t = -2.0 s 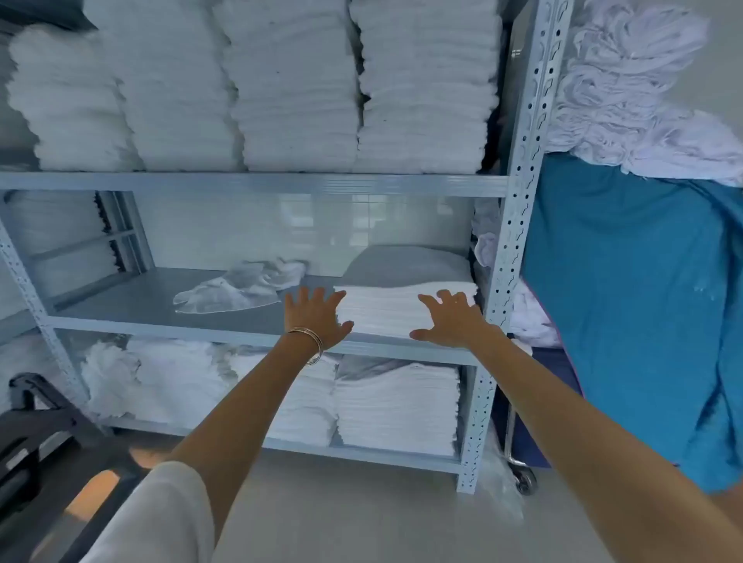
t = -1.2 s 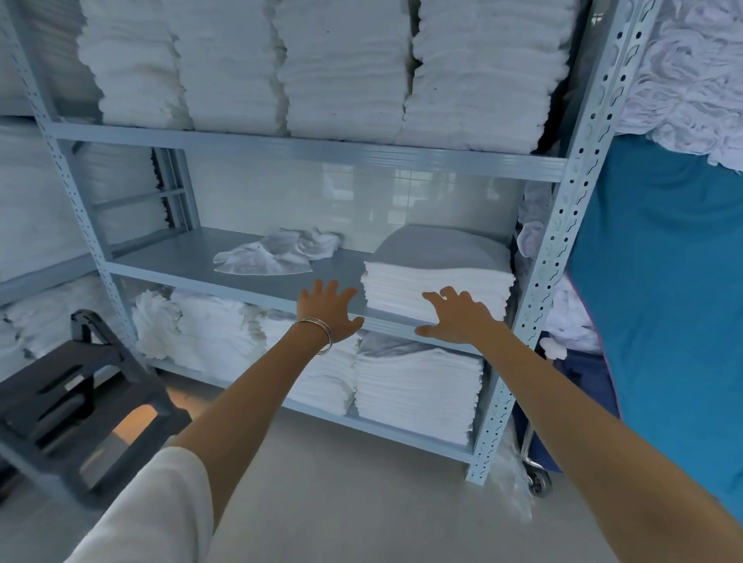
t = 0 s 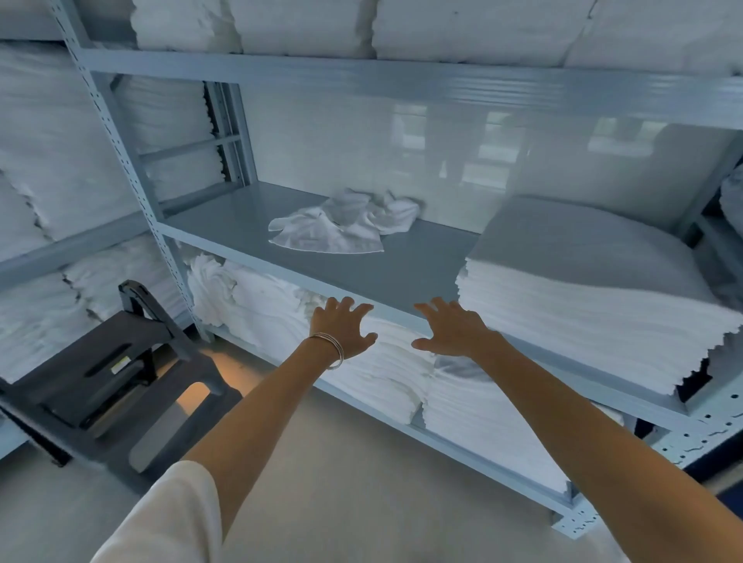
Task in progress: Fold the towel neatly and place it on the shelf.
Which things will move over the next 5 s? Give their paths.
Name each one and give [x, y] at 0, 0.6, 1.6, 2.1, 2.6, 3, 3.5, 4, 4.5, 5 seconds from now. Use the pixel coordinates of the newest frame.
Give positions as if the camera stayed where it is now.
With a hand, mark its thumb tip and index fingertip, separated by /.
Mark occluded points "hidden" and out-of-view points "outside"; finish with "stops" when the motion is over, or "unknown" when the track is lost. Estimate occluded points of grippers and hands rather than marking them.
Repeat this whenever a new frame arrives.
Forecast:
white towel with small label: [329, 229] [329, 229] [329, 229] [329, 229] [329, 229] [334, 242] [344, 248] [370, 261] [368, 252] [349, 240]
left hand: [375, 329]/[369, 299] [363, 271]/[357, 252] [317, 246]/[317, 233] [311, 243]/[309, 235] [304, 250]/[307, 239] [313, 255]/[320, 244] [338, 250]/[354, 239] [342, 254]/[362, 240] [321, 245]/[329, 240] [258, 218]/[267, 212]
right hand: [412, 339]/[415, 300] [388, 276]/[386, 252] [338, 246]/[339, 232] [330, 241]/[333, 233] [318, 252]/[325, 248] [347, 276]/[351, 270] [347, 269]/[348, 260] [399, 277]/[400, 275] [360, 251]/[364, 239] [302, 235]/[304, 222]

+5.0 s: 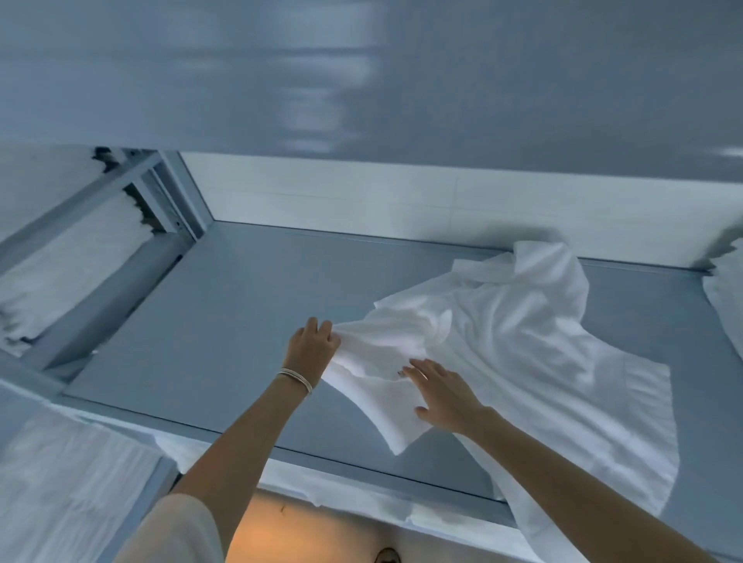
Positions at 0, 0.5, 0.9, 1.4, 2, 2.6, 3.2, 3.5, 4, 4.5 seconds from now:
white towel with small label: [511, 383] [469, 397] [470, 390] [505, 386] [502, 385] [397, 362] [280, 348] [263, 341] stops
white towel with small label: [540, 279] [540, 279] [540, 279] [540, 279] [540, 279] [540, 279] [540, 279] [540, 279] [503, 347] [449, 356]
left hand: [296, 379]/[315, 364] [393, 395]/[401, 352] [391, 419]/[390, 358] [383, 418]/[387, 383] [477, 413]/[512, 378] [339, 296]/[352, 274] [258, 330]/[271, 294] [351, 375]/[372, 345] [462, 428]/[479, 411] [388, 390]/[396, 376]
right hand: [417, 404]/[402, 363] [436, 416]/[418, 377] [470, 384]/[457, 375] [591, 381]/[576, 375] [560, 423]/[550, 412] [445, 378]/[440, 342] [368, 389]/[346, 351] [438, 415]/[426, 376] [509, 451]/[502, 425] [477, 454]/[451, 413]

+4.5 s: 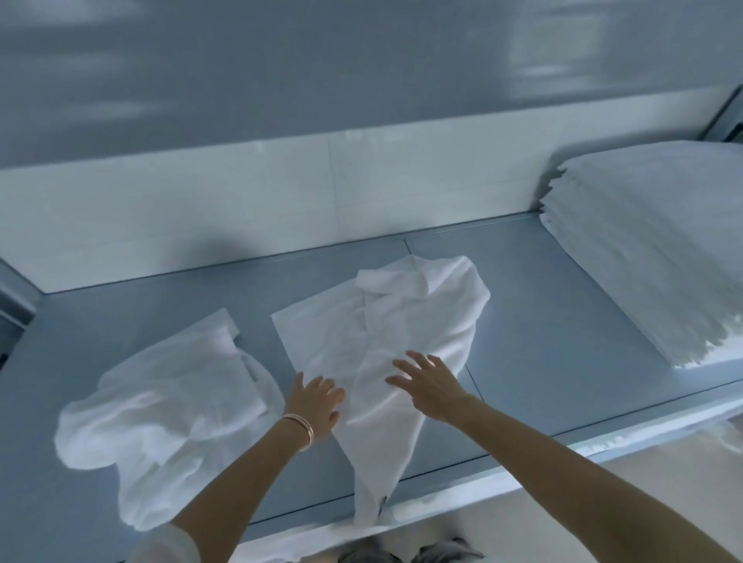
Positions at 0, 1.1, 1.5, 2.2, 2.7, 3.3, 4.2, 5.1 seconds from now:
white towel with small label: [383, 348] [401, 336] [446, 339] [471, 351] [487, 370] [451, 367] [467, 363] [496, 368]
left hand: [338, 406]/[340, 389] [337, 416]/[330, 375] [359, 406]/[349, 376] [460, 424]/[455, 387] [456, 412]/[433, 380] [433, 424]/[404, 378] [503, 386]/[478, 365] [518, 334]/[518, 330]

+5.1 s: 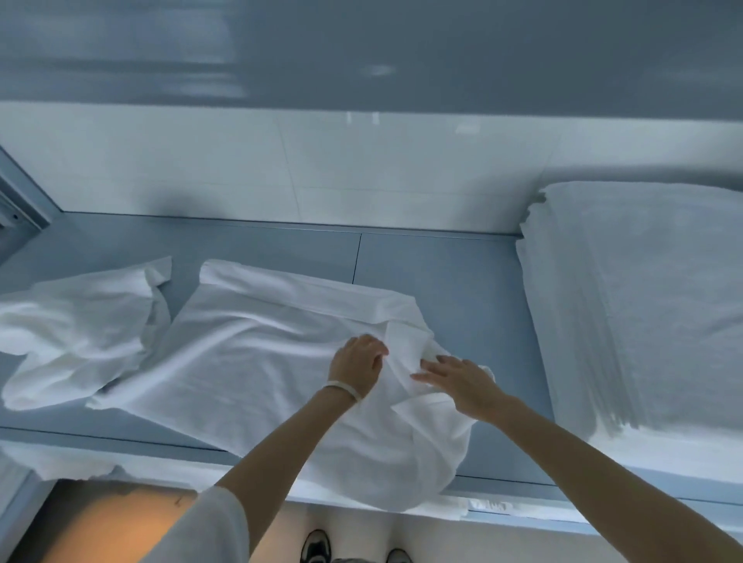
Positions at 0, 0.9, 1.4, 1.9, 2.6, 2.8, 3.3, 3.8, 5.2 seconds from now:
white towel with small label: [308, 377] [312, 377] [329, 377] [336, 373] [349, 375] [355, 370] [347, 373] [329, 372] [277, 345]
left hand: [376, 354]/[385, 351] [396, 395]/[410, 368] [384, 443]/[391, 383] [398, 426]/[398, 372] [350, 411]/[326, 369] [341, 433]/[324, 389] [276, 419]/[266, 389] [200, 421]/[209, 380] [206, 426]/[233, 370]
right hand: [451, 382]/[411, 370] [479, 400]/[454, 365] [477, 328]/[479, 319] [422, 389]/[431, 385] [430, 411]/[442, 367] [442, 384]/[445, 341] [359, 402]/[360, 395] [277, 411]/[278, 371] [262, 290]/[271, 265]

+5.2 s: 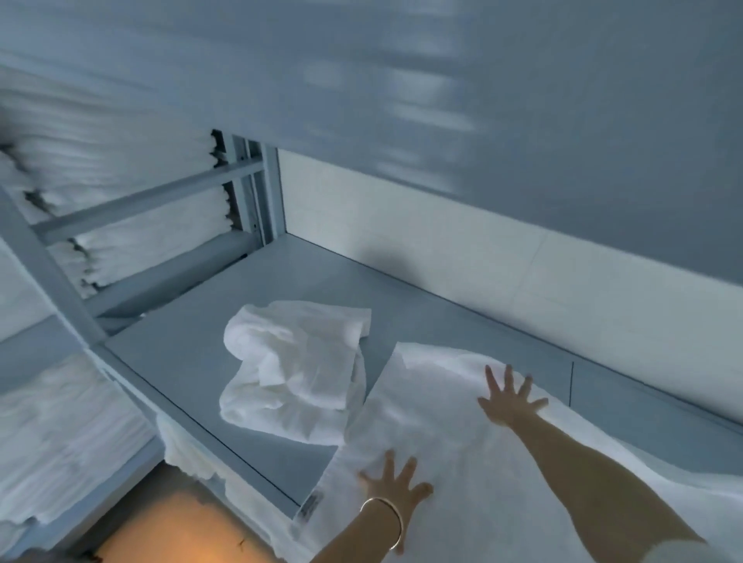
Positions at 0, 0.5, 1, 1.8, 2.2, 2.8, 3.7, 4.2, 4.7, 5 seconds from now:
white towel with small label: [488, 476] [527, 534] outside [565, 551] [554, 553] [559, 556] outside outside outside outside
left hand: [392, 544]/[426, 480] [395, 548]/[426, 481] outside/[508, 517] outside/[507, 499] [494, 544]/[495, 493] outside/[322, 526] [371, 440]/[372, 435] [693, 488]/[692, 482] outside outside
right hand: [475, 395]/[488, 368] [488, 490]/[491, 457] [525, 553]/[524, 515] [570, 543]/[565, 511] outside outside/[393, 524] [410, 480]/[418, 476] outside outside outside

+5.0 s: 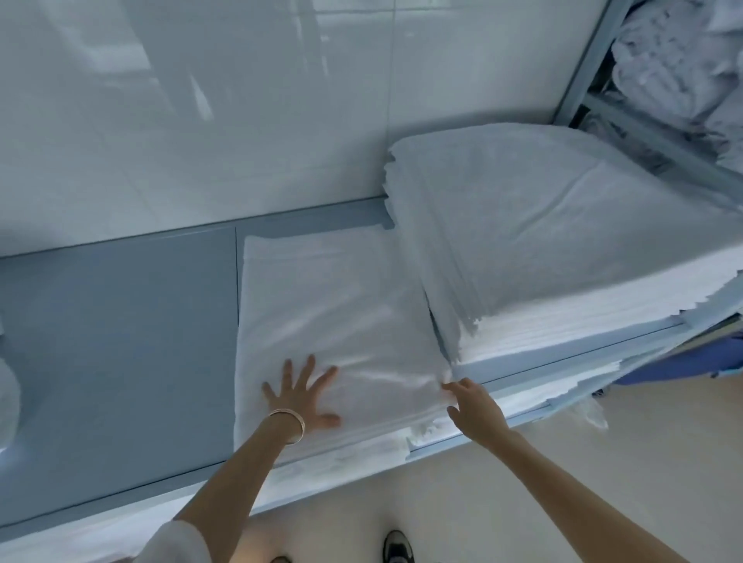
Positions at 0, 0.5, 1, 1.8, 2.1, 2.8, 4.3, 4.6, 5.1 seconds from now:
white towel with small label: [331, 331] [248, 327] [212, 337] [186, 346] [192, 359] [173, 356] [180, 353] [194, 356] [196, 358]
left hand: [339, 419]/[331, 365] [265, 400]/[258, 372] [129, 457]/[163, 409] [264, 411]/[268, 382] [271, 456]/[254, 403] [225, 365]/[226, 372] [191, 389]/[199, 390] [230, 461]/[234, 445] [287, 428]/[285, 396]
right hand: [450, 401]/[441, 380] [357, 380]/[342, 374] [304, 380]/[288, 368] [322, 374]/[305, 364] [319, 414]/[306, 405] [277, 316]/[269, 315] [257, 350]/[263, 358] [318, 419]/[317, 420] [344, 398]/[312, 384]

